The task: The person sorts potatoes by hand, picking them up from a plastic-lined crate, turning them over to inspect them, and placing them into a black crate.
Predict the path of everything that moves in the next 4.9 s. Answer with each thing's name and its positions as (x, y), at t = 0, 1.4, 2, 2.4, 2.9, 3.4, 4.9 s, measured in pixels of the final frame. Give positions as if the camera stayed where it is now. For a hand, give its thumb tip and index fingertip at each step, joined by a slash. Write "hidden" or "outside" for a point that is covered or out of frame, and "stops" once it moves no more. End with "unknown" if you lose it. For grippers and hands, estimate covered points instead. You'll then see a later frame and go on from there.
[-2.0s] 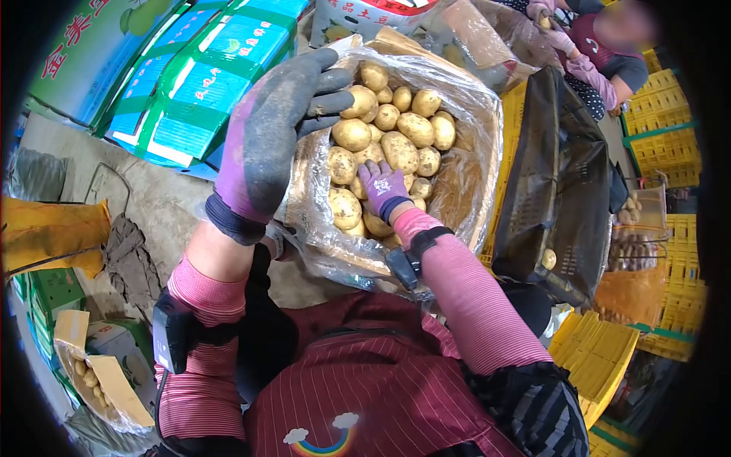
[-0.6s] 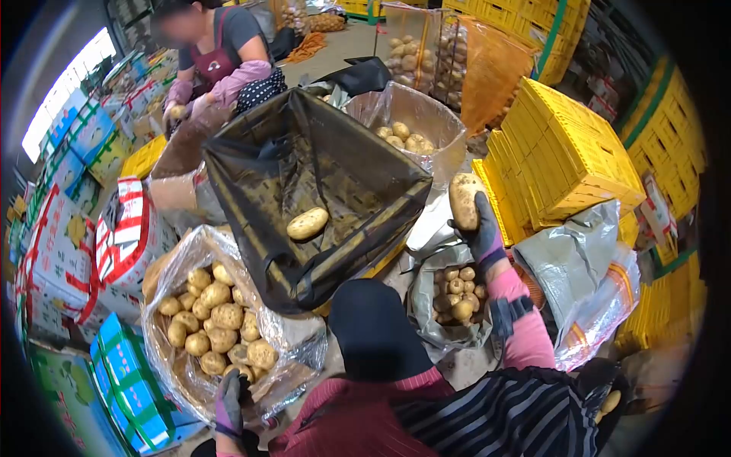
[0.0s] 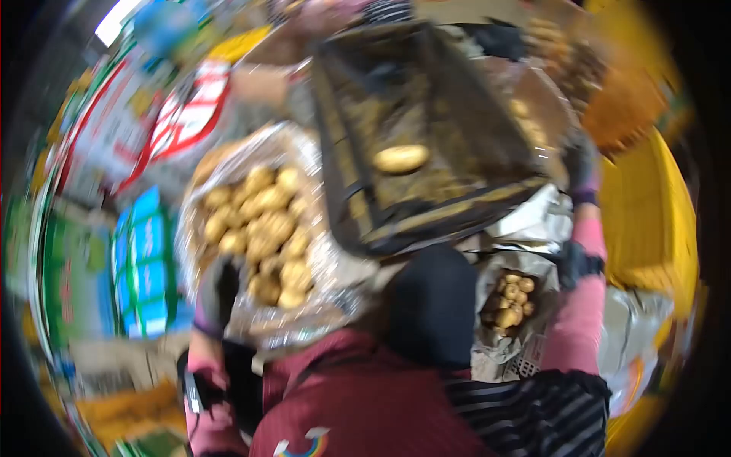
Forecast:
large oval potato: hidden (196, 276) (394, 141) (383, 159) (366, 185) (346, 216) (346, 216)
round yellow potato: (223, 276) (223, 276) (223, 276) (223, 276) (208, 248) (201, 280) (176, 289)
left hand: (215, 261)/(230, 256) (190, 296)/(181, 261) (137, 278)/(151, 260) (123, 283)/(135, 263) (131, 278)/(141, 261) (212, 288)/(212, 265) (182, 293)/(184, 259)
right hand: (583, 139)/(575, 126) (192, 247)/(201, 252) (387, 124)/(393, 124) (226, 242)/(210, 230) (211, 249)/(216, 238) (199, 272)/(214, 249) (192, 285)/(202, 252)

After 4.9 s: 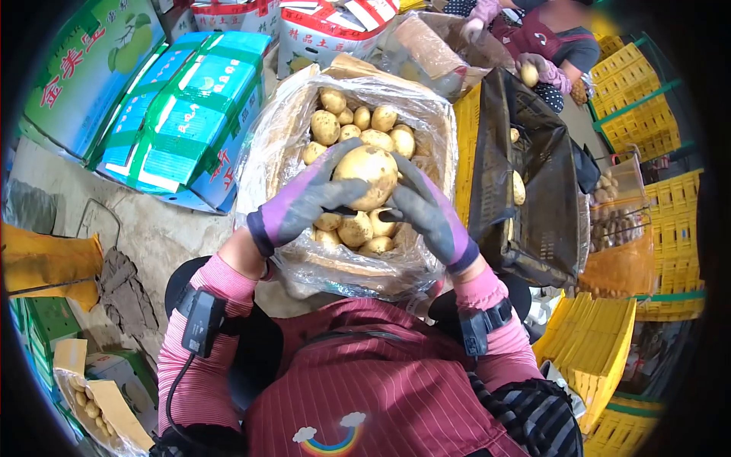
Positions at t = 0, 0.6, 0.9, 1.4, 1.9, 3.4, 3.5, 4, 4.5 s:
round yellow potato: (365, 177) (408, 205) (529, 182) hidden hidden hidden hidden hidden (506, 200)
large oblong pale potato: (320, 216) (320, 216) (320, 216) (316, 208) (340, 198) (416, 207) (433, 210) (589, 270) (537, 337)
left hand: (368, 187)/(359, 143) (387, 192)/(387, 178) (326, 131)/(335, 128) (246, 109)/(266, 95) (288, 140)/(292, 120) (382, 224)/(407, 218) (385, 227)/(415, 204) (412, 218)/(416, 213) (382, 230)/(377, 219)
right hand: (397, 191)/(394, 157) (446, 212)/(409, 183) (556, 192)/(531, 174) (327, 227)/(325, 189) (348, 222)/(349, 176) (433, 247)/(455, 188) (432, 252)/(462, 188) (588, 290)/(570, 245) (545, 335)/(538, 325)

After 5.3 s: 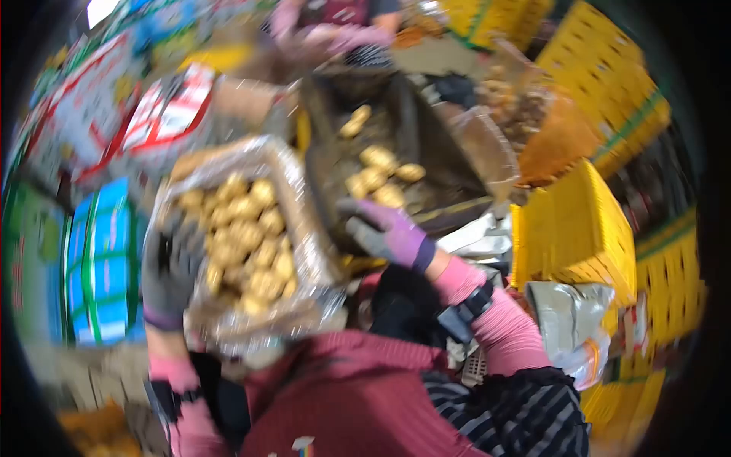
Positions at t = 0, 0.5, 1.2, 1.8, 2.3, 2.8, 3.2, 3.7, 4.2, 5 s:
large round dirt-patched potato: (265, 284) (265, 284) (250, 279) (231, 256) (243, 256) (254, 254) (263, 259) (374, 149) (397, 157) (397, 157)
left hand: (153, 233)/(179, 215) (109, 249)/(129, 232) (137, 263)/(141, 246) (218, 281)/(192, 238) (200, 263)/(200, 235) (206, 254)/(210, 240) (204, 247)/(218, 234) (153, 244)/(160, 231) (102, 270)/(113, 248) (99, 273)/(114, 255)
right hand: (351, 226)/(342, 207) (254, 281)/(245, 263) (226, 283)/(237, 260) (218, 282)/(219, 227) (219, 256)/(214, 236) (238, 230)/(224, 243) (242, 238)/(231, 243) (365, 142)/(348, 141) (233, 215)/(224, 197) (217, 286)/(208, 275)

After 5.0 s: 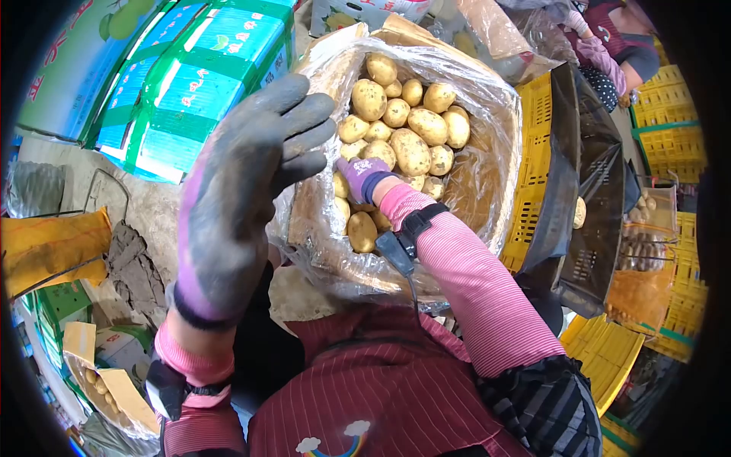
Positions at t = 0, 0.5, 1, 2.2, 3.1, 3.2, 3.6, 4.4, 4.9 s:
elongated yellow potato: (342, 183) (421, 223) (453, 273) hidden hidden hidden hidden hidden hidden
smooth oval potato: hidden hidden hidden hidden (348, 134) (363, 135) (448, 225) hidden hidden
left hand: (243, 121)/(285, 84) (399, 215)/(392, 148) (425, 204)/(436, 184) (363, 181)/(371, 147) (283, 122)/(295, 93) (295, 142)/(304, 96) (430, 249)/(435, 175) (214, 111)/(268, 66) (262, 125)/(281, 62)
right hand: (348, 191)/(342, 168) (440, 198)/(404, 206) (473, 248)/(448, 219) (577, 212)/(563, 182) (350, 141)/(360, 129) (361, 134)/(354, 130) (453, 269)/(461, 189) (380, 140)/(388, 112) (384, 107)/(375, 112)

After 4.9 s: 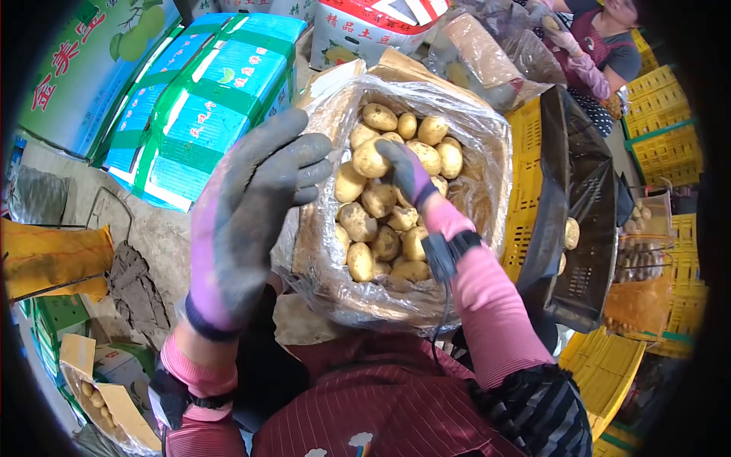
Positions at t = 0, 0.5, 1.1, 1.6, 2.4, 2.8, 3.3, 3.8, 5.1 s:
roundish yellow potato: (371, 158) (428, 249) (604, 256) hidden hidden hidden hidden hidden hidden
left hand: (281, 178)/(292, 116) (425, 259)/(426, 225) (359, 172)/(381, 147) (299, 188)/(327, 133) (314, 215)/(310, 148) (264, 188)/(296, 135) (259, 163)/(278, 146) (321, 190)/(333, 154) (423, 240)/(423, 230)
right hand: (380, 143)/(372, 147) (485, 266)/(440, 225) (583, 229)/(569, 203) (343, 241)/(332, 215) (417, 264)/(416, 255) (368, 253)/(370, 248) (384, 151)/(380, 131) (392, 156)/(396, 134) (419, 387)/(428, 385)

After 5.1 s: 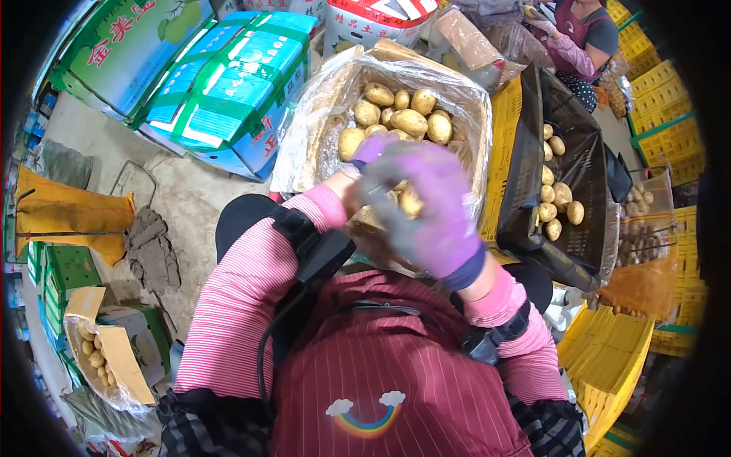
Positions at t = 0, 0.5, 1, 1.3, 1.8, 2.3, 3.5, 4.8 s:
small oval potato: (402, 99) (402, 99) (402, 99) (402, 99) (402, 99) hidden (383, 99) (516, 95)
left hand: (406, 165)/(407, 161) (432, 125)/(425, 106) (402, 84)/(413, 84) (374, 53)/(396, 53) (337, 51)/(349, 55) (353, 72)/(350, 86) (334, 91)/(346, 80) (318, 47)/(337, 51)
right hand: (375, 189)/(377, 173) (351, 251)/(357, 243) (354, 259)/(358, 250) (448, 149)/(441, 134) (411, 136)/(413, 124) (393, 87)/(396, 83) (393, 91)/(376, 101) (385, 160)/(390, 129)

